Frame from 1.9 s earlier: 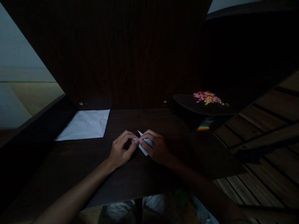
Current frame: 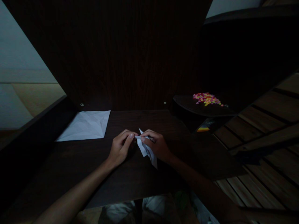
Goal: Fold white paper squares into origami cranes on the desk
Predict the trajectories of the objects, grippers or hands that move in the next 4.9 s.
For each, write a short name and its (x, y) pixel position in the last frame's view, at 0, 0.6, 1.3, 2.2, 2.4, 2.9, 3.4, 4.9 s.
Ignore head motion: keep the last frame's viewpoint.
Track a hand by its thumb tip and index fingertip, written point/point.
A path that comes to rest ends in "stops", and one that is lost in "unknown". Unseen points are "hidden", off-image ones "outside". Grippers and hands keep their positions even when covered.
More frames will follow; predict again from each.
white origami paper crane: (146, 146) (147, 147) (148, 146) (148, 145) (148, 145) (149, 145) (148, 145) (140, 135)
left hand: (133, 136)/(138, 138) (139, 145)/(137, 135) (140, 143)/(139, 146) (136, 141)/(137, 145) (136, 140)/(137, 145) (137, 138)/(138, 146) (140, 141)/(139, 145) (136, 136)/(136, 136)
right hand: (142, 139)/(140, 140) (142, 138)/(141, 138) (144, 139)/(154, 138) (144, 137)/(153, 136) (145, 137)/(154, 136) (146, 135)/(155, 134) (144, 136)/(153, 135) (143, 134)/(143, 133)

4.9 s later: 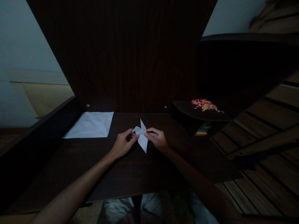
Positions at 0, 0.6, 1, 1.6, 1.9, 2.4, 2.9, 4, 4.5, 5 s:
left hand: (139, 136)/(138, 136) (139, 135)/(138, 132) (140, 137)/(139, 133) (137, 138)/(137, 130) (132, 132)/(135, 126) (136, 131)/(136, 130) (137, 132)/(136, 129) (134, 132)/(135, 130) stops
right hand: (145, 134)/(145, 133) (146, 138)/(143, 132) (144, 139)/(142, 133) (145, 137)/(148, 125) (146, 136)/(149, 125) (151, 128)/(151, 126) (148, 130)/(150, 126) (141, 133)/(140, 135) stops

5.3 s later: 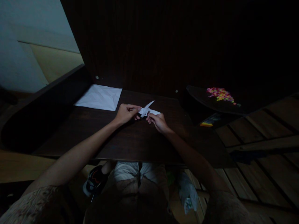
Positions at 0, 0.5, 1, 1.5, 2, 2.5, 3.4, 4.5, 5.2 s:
left hand: (141, 110)/(143, 110) (142, 112)/(144, 111) (143, 114)/(145, 111) (143, 114)/(145, 112) (144, 112)/(145, 110) (144, 111)/(143, 107) (142, 110)/(141, 106) (142, 110)/(140, 105) (137, 106)/(136, 101)
right hand: (147, 114)/(147, 116) (148, 112)/(147, 115) (147, 112)/(146, 116) (146, 113)/(145, 115) (146, 113)/(145, 115) (148, 112)/(147, 114) (151, 110)/(149, 112) (152, 111)/(151, 112) (155, 108)/(156, 112)

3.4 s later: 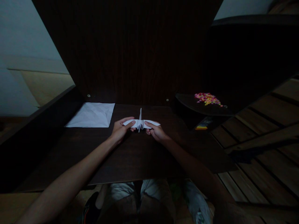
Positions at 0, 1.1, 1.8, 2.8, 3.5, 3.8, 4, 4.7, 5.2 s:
white origami paper crane: (141, 124) (140, 124) (141, 121) (146, 134) (144, 127) stops
left hand: (136, 123)/(135, 118) (136, 123)/(134, 118) (131, 120)/(129, 114) (138, 129)/(138, 128) (134, 124)/(135, 123) (134, 123)/(136, 124) (134, 123)/(136, 125) (139, 130)/(139, 129) (137, 129)/(141, 126)
right hand: (145, 122)/(144, 124) (146, 122)/(145, 124) (149, 119)/(150, 123) (149, 121)/(153, 126) (147, 125)/(148, 124) stops

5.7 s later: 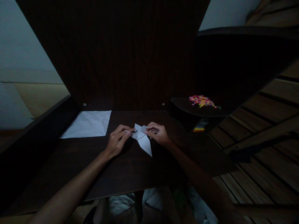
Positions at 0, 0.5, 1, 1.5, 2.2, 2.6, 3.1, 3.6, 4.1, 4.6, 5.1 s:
white origami paper crane: (141, 135) (142, 132) (138, 130) (137, 130) (139, 136) stops
left hand: (129, 133)/(136, 131) (124, 129)/(131, 127) (130, 132)/(129, 125) (132, 132)/(128, 128) (137, 142)/(135, 127) (137, 142)/(136, 128) (137, 141)/(137, 129) (137, 138)/(136, 130) stops

